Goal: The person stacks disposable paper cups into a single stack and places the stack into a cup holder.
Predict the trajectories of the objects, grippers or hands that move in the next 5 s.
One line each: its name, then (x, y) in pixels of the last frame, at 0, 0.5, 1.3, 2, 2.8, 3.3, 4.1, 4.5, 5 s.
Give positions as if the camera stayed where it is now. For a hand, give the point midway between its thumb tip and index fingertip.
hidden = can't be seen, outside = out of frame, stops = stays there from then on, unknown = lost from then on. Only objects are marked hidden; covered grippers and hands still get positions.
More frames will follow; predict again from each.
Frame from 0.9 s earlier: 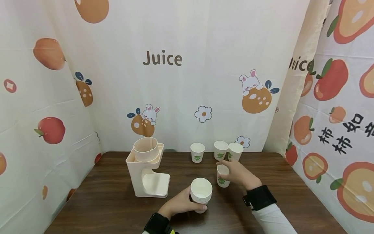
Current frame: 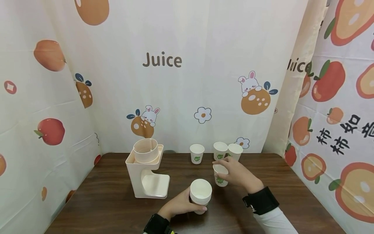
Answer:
white paper cup with green logo: (220, 176) (218, 173) (209, 174) (201, 184) (200, 190) (199, 191) (200, 189) hidden hidden
right hand: (215, 171) (212, 169) (203, 175) (194, 186) (193, 195) (193, 195) (199, 183) (200, 176) (200, 168)

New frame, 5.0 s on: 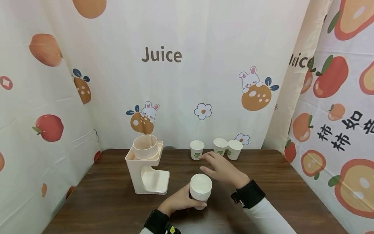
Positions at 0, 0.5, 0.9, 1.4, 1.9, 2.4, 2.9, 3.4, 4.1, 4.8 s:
white paper cup with green logo: (197, 150) (197, 150) (194, 149) (194, 150) (195, 152) (195, 155) (195, 157) (201, 160) (210, 166) (214, 168)
right hand: (200, 165) (196, 155) (194, 151) (191, 147) (191, 148) (191, 151) (191, 152) (196, 156) (205, 162) (210, 164)

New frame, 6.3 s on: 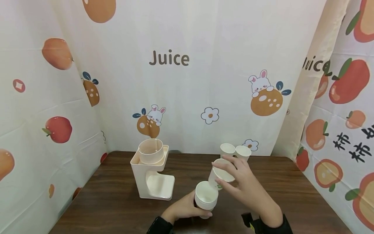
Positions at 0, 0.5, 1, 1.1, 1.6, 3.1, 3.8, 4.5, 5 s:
white paper cup with green logo: (220, 175) (212, 181) (209, 185) (209, 186) (205, 192) (206, 192) hidden hidden hidden
right hand: (216, 175) (207, 183) (203, 187) (202, 188) (199, 196) (206, 191) (222, 182) (226, 170) (227, 160)

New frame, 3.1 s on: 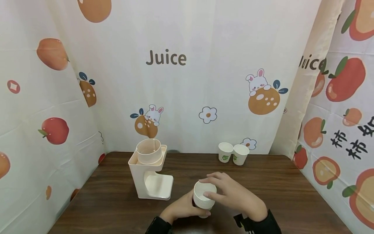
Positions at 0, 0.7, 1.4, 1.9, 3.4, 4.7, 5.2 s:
white paper cup with green logo: (225, 152) (225, 152) (225, 152) (225, 152) (223, 154) (223, 161) (225, 167)
right hand: (204, 190) (220, 181) (224, 169) (225, 159) (220, 148) (219, 155) (220, 163)

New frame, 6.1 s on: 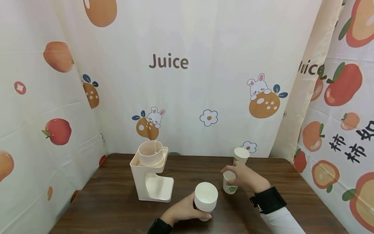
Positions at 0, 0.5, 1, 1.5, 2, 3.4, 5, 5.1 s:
white paper cup with green logo: (230, 183) (232, 186) (232, 184) (233, 181) (226, 179) (207, 190) (206, 192) hidden
right hand: (225, 180) (226, 183) (226, 179) (227, 176) (220, 175) (199, 193) (203, 194) (207, 190)

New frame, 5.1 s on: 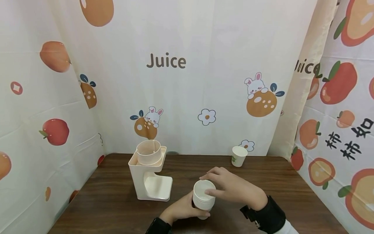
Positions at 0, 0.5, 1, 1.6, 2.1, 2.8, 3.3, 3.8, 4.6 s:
right hand: (204, 189) (217, 177) (226, 170) (231, 159) (235, 153) (234, 151) (233, 152) (233, 154) (229, 157)

